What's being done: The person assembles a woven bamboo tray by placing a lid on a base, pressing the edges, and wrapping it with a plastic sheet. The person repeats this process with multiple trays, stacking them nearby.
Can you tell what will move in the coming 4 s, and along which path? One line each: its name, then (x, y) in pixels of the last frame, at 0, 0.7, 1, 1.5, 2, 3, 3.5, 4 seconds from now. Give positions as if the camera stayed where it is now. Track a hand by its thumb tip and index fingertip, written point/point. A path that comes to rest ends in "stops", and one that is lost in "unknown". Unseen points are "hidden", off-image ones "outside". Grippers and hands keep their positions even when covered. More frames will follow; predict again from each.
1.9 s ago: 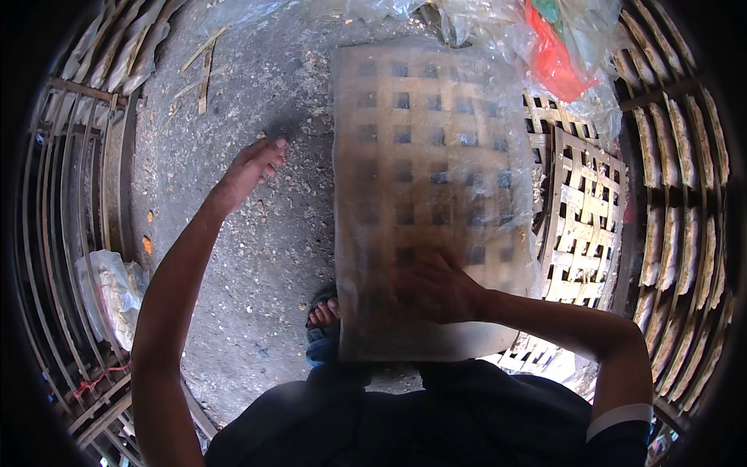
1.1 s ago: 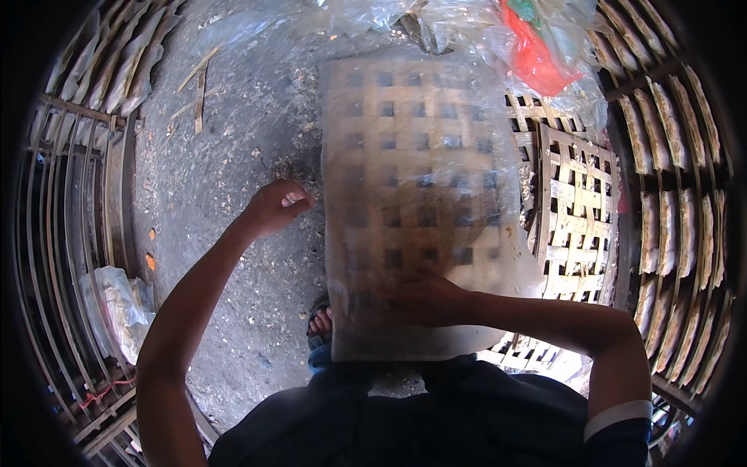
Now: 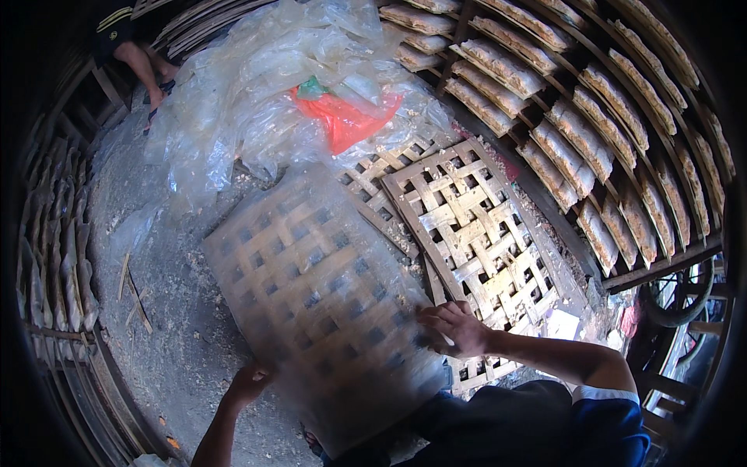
woven bamboo tray: (484, 239) (484, 239) (484, 239) (484, 239) (479, 233) (548, 200) (538, 193) (520, 199)
left hand: (274, 376)/(273, 374) (265, 364)/(265, 362) (271, 370)/(266, 364) stops
right hand: (432, 348)/(420, 320) (435, 287)/(443, 261) (416, 321)/(422, 274) (401, 320)/(426, 270) (448, 299)/(458, 269) (578, 194)/(581, 155) (577, 189)/(579, 154) (573, 196)/(580, 158)

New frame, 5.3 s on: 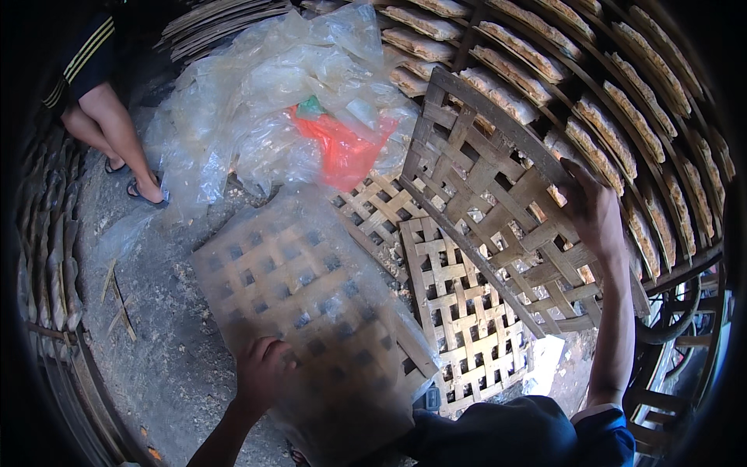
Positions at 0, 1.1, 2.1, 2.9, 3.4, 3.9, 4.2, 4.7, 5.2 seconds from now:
woven bamboo tray: (504, 208) (287, 270) (305, 312) (307, 318) stops
left hand: (295, 366)/(286, 347) (453, 412)/(450, 368) (210, 352)/(216, 351) (238, 361)/(241, 356) (242, 361)/(242, 355) (243, 360)/(243, 357) (243, 359)/(240, 355) (209, 335)/(201, 321) (231, 329)/(225, 309)
right hand: (572, 191)/(567, 160) (338, 200)/(332, 202) (362, 264)/(361, 258) (371, 285)/(372, 260) (356, 276)/(346, 260) (358, 272)/(355, 263) (359, 271)/(364, 266) (510, 270)/(512, 260) (387, 214)/(384, 204)

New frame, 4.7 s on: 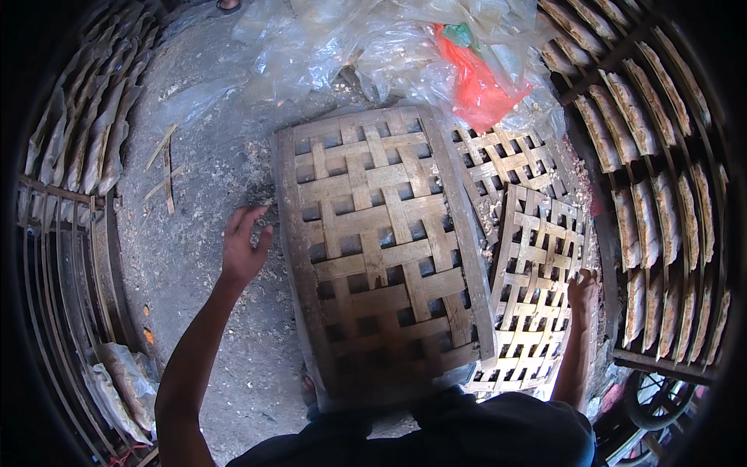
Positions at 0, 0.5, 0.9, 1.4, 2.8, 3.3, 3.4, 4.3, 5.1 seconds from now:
left hand: (267, 227)/(264, 209) (297, 228)/(298, 203) (294, 247)/(292, 218) (295, 247)/(295, 218) (306, 256)/(301, 234) (307, 250)/(309, 245) (311, 248)/(314, 242) (235, 284)/(234, 270) (311, 284)/(312, 282)
right hand: (577, 280)/(582, 271) (504, 171)/(504, 159) (442, 177)/(435, 162) (442, 176)/(440, 161) (487, 228)/(491, 206) (450, 238)/(451, 216) (450, 239)/(449, 217) (447, 242)/(442, 225) (444, 243)/(441, 230)

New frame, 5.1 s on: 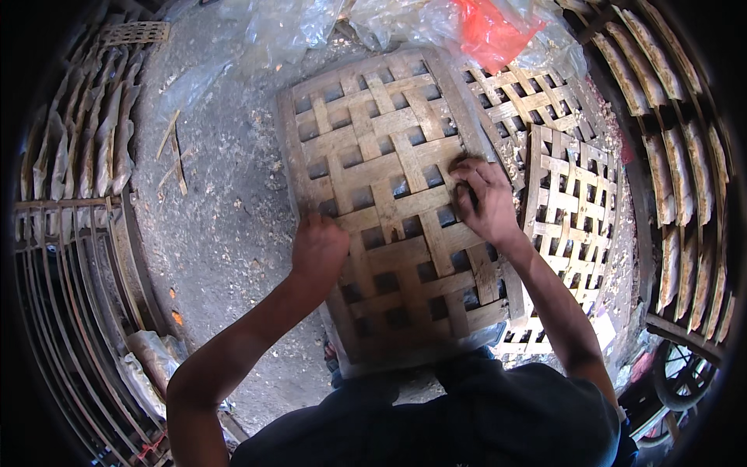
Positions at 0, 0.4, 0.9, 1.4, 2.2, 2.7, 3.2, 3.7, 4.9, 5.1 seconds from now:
left hand: (326, 245)/(327, 242) (320, 256)/(314, 251) (289, 261)/(290, 248) (341, 283)/(335, 268) (330, 282)/(332, 274) (332, 286)/(335, 282) (273, 227)/(273, 222) (206, 242)/(200, 230) (326, 241)/(324, 237) (324, 247)/(324, 239)

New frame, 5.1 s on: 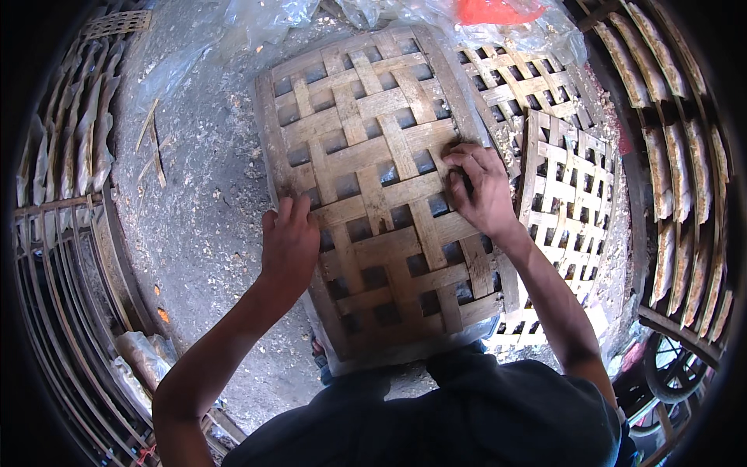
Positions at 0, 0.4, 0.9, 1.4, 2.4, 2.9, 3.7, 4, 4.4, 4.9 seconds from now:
left hand: (309, 237)/(309, 229) (226, 209)/(218, 205) (227, 212)/(221, 196) (280, 142)/(283, 123) (278, 146)/(276, 141) (202, 246)/(196, 233) (267, 187)/(257, 173) (283, 190)/(277, 181) (266, 167)/(261, 137) (224, 167)/(211, 137)
right hand: (458, 176)/(454, 162) (448, 116)/(454, 100) (453, 109)/(455, 104) (527, 133)/(526, 127) (481, 159)/(482, 148) (489, 168)/(495, 148) (486, 157)/(494, 146) (476, 169)/(485, 152) stops

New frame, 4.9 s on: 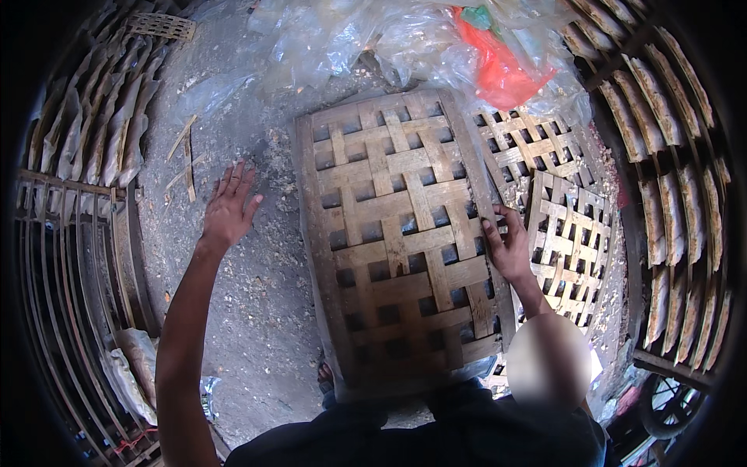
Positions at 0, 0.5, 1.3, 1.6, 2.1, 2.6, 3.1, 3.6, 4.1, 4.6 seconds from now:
left hand: (259, 198)/(249, 167) (247, 187)/(232, 171) (322, 190)/(310, 157) (343, 211)/(329, 173) (349, 213)/(330, 173) (347, 217)/(332, 174) unknown
right hand: (486, 221)/(494, 209) (487, 225)/(495, 210) (481, 228)/(498, 198) (449, 207)/(454, 159) (466, 129)/(482, 106) (449, 161)/(460, 118) (446, 132)/(443, 115) (472, 110)/(472, 103) (497, 186)/(520, 162) (512, 249)/(535, 212)

